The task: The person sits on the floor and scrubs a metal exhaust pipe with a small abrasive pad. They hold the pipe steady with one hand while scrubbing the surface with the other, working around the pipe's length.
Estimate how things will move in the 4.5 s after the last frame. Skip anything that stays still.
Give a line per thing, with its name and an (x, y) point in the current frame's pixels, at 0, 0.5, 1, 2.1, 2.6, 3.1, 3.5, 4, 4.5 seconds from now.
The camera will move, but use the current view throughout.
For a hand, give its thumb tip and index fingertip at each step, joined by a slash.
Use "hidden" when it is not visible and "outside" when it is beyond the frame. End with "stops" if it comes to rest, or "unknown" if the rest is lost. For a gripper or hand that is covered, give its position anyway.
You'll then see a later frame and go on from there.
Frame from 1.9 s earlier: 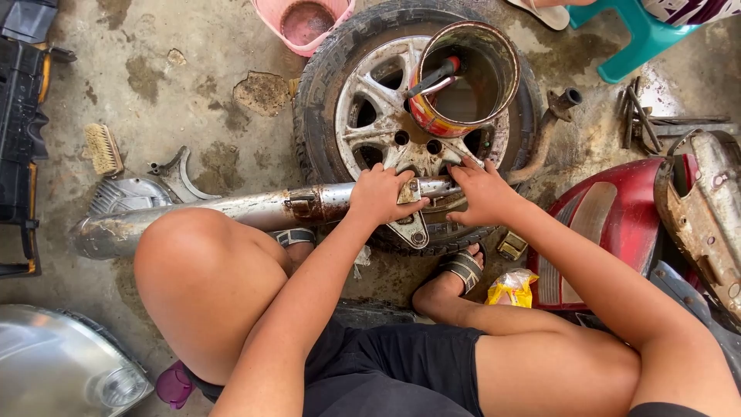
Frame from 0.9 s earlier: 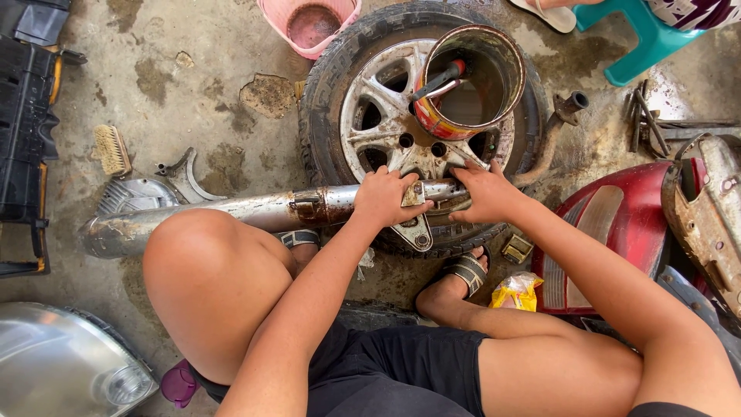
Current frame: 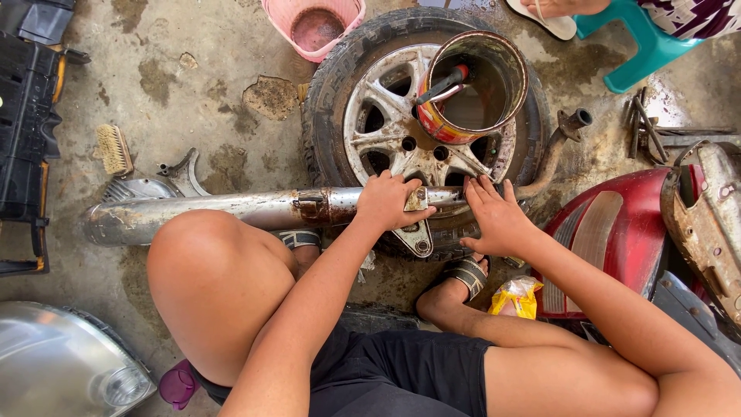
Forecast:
small dark abrasive pad: hidden hidden hidden (500, 197) (499, 223) hidden hidden hidden (475, 243)
left hand: (432, 211)/(419, 185) (432, 210)/(419, 186) (431, 211)/(418, 186) (431, 218)/(421, 187) (428, 234)/(425, 199) (414, 237)/(427, 205) (413, 246)/(426, 208) (403, 249)/(426, 213) (421, 254)/(426, 217)
right hand: (460, 246)/(467, 186) (461, 242)/(466, 184) (459, 241)/(465, 182) (452, 260)/(471, 202) (441, 260)/(478, 213) (444, 277)/(480, 224) (442, 271)/(482, 219) (451, 262)/(474, 210) (439, 295)/(472, 243)

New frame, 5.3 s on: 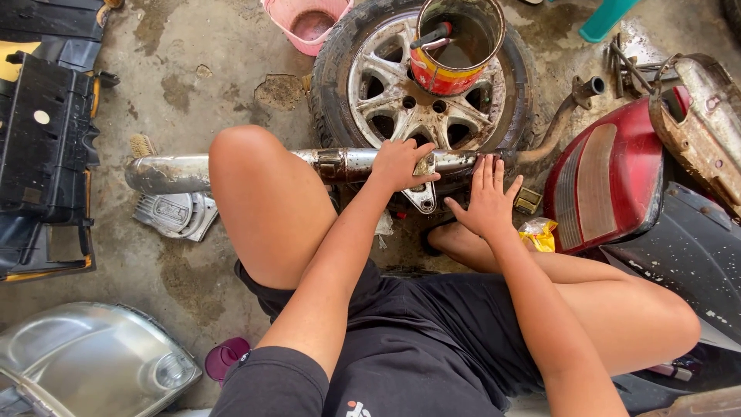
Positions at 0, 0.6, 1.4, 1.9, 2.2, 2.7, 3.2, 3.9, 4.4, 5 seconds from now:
left hand: (438, 175)/(434, 145) (432, 191)/(433, 149) (433, 194)/(435, 151) (431, 194)/(435, 153) (434, 195)/(434, 152) (433, 194)/(435, 151) (434, 189)/(434, 149) (433, 192)/(434, 150) stops
right hand: (447, 201)/(481, 161) (455, 199)/(483, 147) (446, 205)/(483, 154) (440, 196)/(481, 149) (439, 210)/(483, 155) (444, 201)/(478, 147) (444, 217)/(480, 160) (447, 213)/(476, 157) (449, 201)/(475, 155) (446, 217)/(480, 162)

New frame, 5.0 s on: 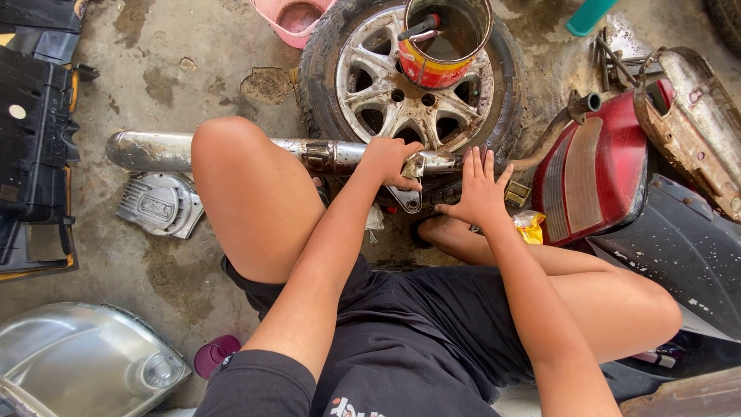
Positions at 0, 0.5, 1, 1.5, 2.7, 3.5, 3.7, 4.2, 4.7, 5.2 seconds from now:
right hand: (436, 211)/(469, 155) (443, 193)/(467, 147) (437, 217)/(469, 158) (439, 208)/(469, 151) (441, 210)/(471, 153) (439, 216)/(473, 156) (438, 226)/(473, 163) (436, 215)/(473, 158) (429, 220)/(470, 163) (433, 225)/(470, 165)

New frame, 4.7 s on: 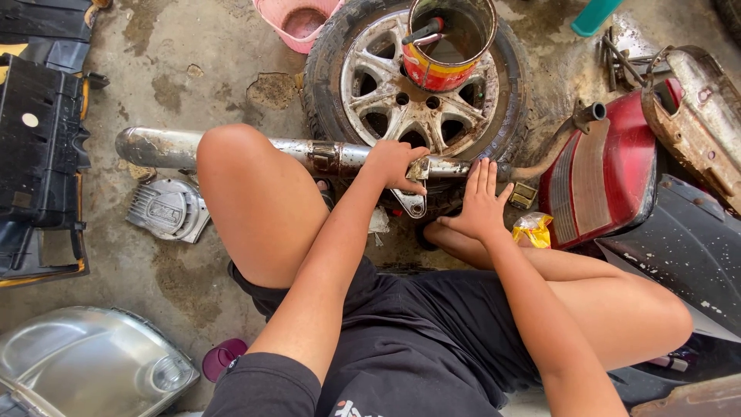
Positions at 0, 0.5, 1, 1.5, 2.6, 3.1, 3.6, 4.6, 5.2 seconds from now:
right hand: (435, 223)/(476, 165) (439, 228)/(475, 168) (443, 210)/(477, 155) (448, 204)/(479, 152) (443, 229)/(475, 167) (448, 205)/(478, 151) (447, 212)/(478, 154) (449, 200)/(479, 145) (443, 220)/(476, 161)

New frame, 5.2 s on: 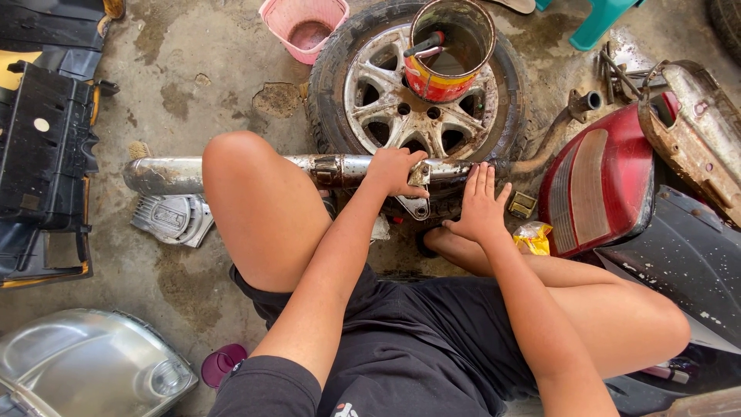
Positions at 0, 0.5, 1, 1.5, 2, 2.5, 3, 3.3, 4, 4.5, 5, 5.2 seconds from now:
right hand: (443, 227)/(476, 170) (446, 212)/(475, 155) (450, 204)/(474, 149) (446, 193)/(468, 144) (450, 194)/(470, 147) (449, 212)/(474, 154) (445, 185)/(465, 147) (451, 216)/(474, 156) (449, 198)/(472, 145) (453, 219)/(476, 162) (448, 197)/(469, 150) (454, 216)/(475, 160)

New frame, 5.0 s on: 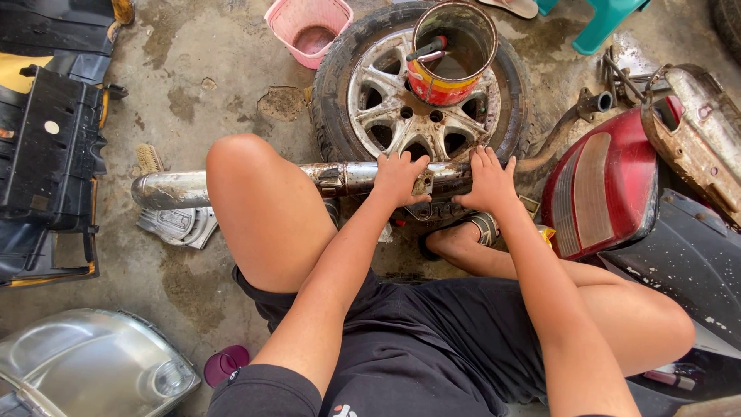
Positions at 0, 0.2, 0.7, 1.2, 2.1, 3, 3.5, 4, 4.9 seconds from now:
right hand: (451, 200)/(472, 154) (457, 219)/(478, 163) (452, 195)/(472, 150) (454, 226)/(480, 167) (439, 218)/(480, 162) (439, 201)/(479, 153) (443, 216)/(481, 159) (443, 226)/(479, 166) (444, 217)/(481, 160)

